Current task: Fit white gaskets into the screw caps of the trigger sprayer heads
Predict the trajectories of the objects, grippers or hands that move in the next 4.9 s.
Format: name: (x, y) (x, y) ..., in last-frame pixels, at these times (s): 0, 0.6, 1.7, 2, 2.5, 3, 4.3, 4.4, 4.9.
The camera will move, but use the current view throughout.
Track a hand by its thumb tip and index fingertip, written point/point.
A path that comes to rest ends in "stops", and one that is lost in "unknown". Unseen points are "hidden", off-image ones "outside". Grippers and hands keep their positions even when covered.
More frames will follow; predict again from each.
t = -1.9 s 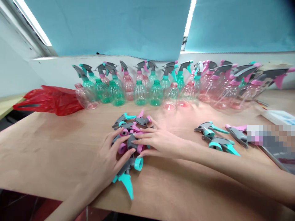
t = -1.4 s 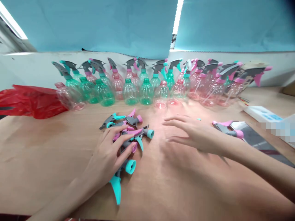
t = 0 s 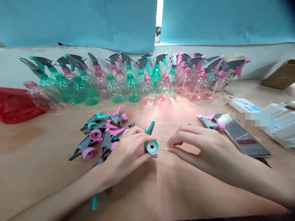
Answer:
grey and teal trigger sprayer head: (148, 142) (138, 138) (134, 136) (128, 135) (128, 134) (128, 135) (127, 133) (125, 132) (127, 137)
left hand: (154, 152)/(157, 142) (147, 150)/(149, 139) (145, 150)/(143, 137) (141, 145)/(137, 137) (141, 146)/(137, 136) (144, 148)/(139, 137) (142, 145)/(138, 137) (141, 144)/(137, 135) (144, 148)/(139, 137)
right hand: (173, 148)/(172, 149) (152, 146)/(154, 143) (149, 146)/(151, 145) (149, 146)/(153, 157) (146, 143)/(142, 145) (148, 146)/(141, 148) (146, 148)/(141, 145) (147, 147)/(138, 141) (147, 144)/(142, 149)

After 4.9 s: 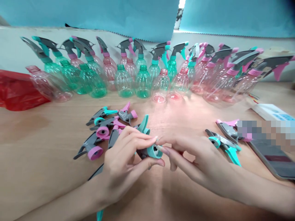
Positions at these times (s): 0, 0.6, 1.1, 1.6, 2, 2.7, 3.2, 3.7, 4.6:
grey and teal trigger sprayer head: (147, 146) (148, 143) (155, 146) (173, 159) (172, 159) (173, 166) (157, 129) (155, 136) (161, 142)
left hand: (163, 158)/(160, 146) (161, 156)/(158, 143) (161, 163)/(157, 143) (179, 184)/(176, 170) (167, 181)/(174, 174) (172, 180)/(180, 161) (158, 134)/(164, 116) (161, 139)/(170, 124) (163, 141)/(170, 131)
right hand: (167, 153)/(160, 158) (170, 154)/(164, 152) (171, 169)/(158, 120) (177, 179)/(156, 140) (179, 188)/(159, 154) (181, 182)/(160, 143) (162, 142)/(159, 134) (170, 143)/(177, 126) (173, 137)/(173, 130)

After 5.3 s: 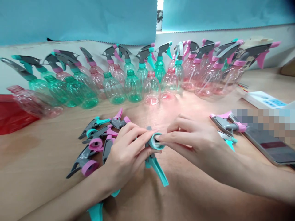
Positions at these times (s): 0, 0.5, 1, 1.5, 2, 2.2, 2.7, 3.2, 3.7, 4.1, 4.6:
grey and teal trigger sprayer head: (153, 149) (153, 147) (152, 148) (151, 147) (152, 148) (150, 143) (144, 135) (152, 148) (153, 150) (153, 151) (153, 153)
left hand: (156, 144)/(159, 134) (155, 143)/(160, 137) (155, 145)/(159, 141) (152, 143)/(158, 139) (155, 144)/(158, 142) (153, 139)/(155, 136) (149, 132)/(151, 125) (159, 142)/(161, 135) (158, 146)/(161, 138) (159, 146)/(162, 138) (158, 148)/(162, 141)
right hand: (166, 141)/(158, 144) (167, 139)/(160, 143) (166, 139)/(159, 142) (164, 144)/(158, 145) (173, 142)/(164, 147) (171, 138)/(164, 144) (172, 125)/(171, 126) (174, 140)/(178, 151) (172, 136)/(175, 125) (173, 146)/(161, 112) (173, 147)/(159, 113)

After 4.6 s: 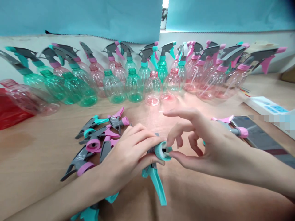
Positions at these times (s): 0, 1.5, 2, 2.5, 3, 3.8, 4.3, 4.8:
grey and teal trigger sprayer head: (156, 159) (157, 162) (131, 155) (114, 135) (104, 134) stops
grey and teal trigger sprayer head: (223, 139) (223, 139) (223, 139) (223, 139) (234, 149) hidden (136, 194) (134, 194)
left hand: (160, 153)/(164, 146) (161, 156)/(164, 152) (133, 154)/(140, 139) (119, 138)/(127, 126) (174, 157)/(183, 152) (158, 178)/(159, 158) (143, 175)/(148, 157) (143, 181)/(150, 162)
right hand: (177, 153)/(164, 117) (185, 160)/(181, 172) (180, 172)/(168, 163) (224, 152)/(212, 130) (213, 146)/(204, 137) (165, 192)/(154, 192) (157, 164)/(162, 159) (156, 177)/(161, 173)

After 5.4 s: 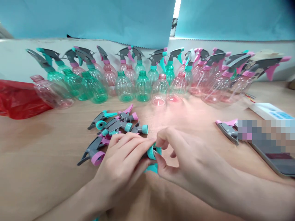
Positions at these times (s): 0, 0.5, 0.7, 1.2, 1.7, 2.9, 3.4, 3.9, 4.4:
grey and teal trigger sprayer head: (152, 157) (152, 156) (148, 153) (150, 154) (151, 165) (149, 158) (151, 163) (152, 163) (151, 168)
left hand: (149, 153)/(155, 145) (148, 155)/(153, 146) (146, 153)/(150, 141) (143, 152)/(152, 142) (153, 157)/(151, 141) (148, 157)/(152, 146) (152, 162)/(153, 153) (151, 161)/(155, 150) (152, 162)/(163, 147)
right hand: (166, 152)/(161, 153) (166, 153)/(169, 166) (167, 146)/(178, 146) (163, 146)/(168, 147) (156, 159)/(153, 151) (162, 154)/(155, 153) (161, 158)/(161, 163) (162, 158)/(161, 163) (170, 156)/(166, 166)

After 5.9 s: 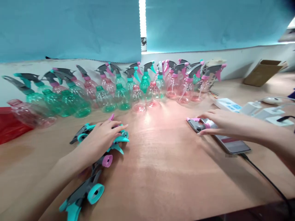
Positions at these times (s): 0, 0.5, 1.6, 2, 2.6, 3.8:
grey and pink trigger sprayer head: (196, 125) (194, 125) (196, 132) (161, 147) (120, 156) (111, 152)
left hand: (121, 134)/(128, 128) (171, 145)/(176, 143) (197, 142)/(198, 136) (168, 154)/(169, 146) (125, 161)/(127, 158) (119, 160)/(117, 145)
right hand: (199, 130)/(199, 121) (184, 133)/(180, 122) (213, 102)/(205, 97) (190, 118)/(186, 114) (125, 163)/(128, 157) (120, 154)/(115, 156)

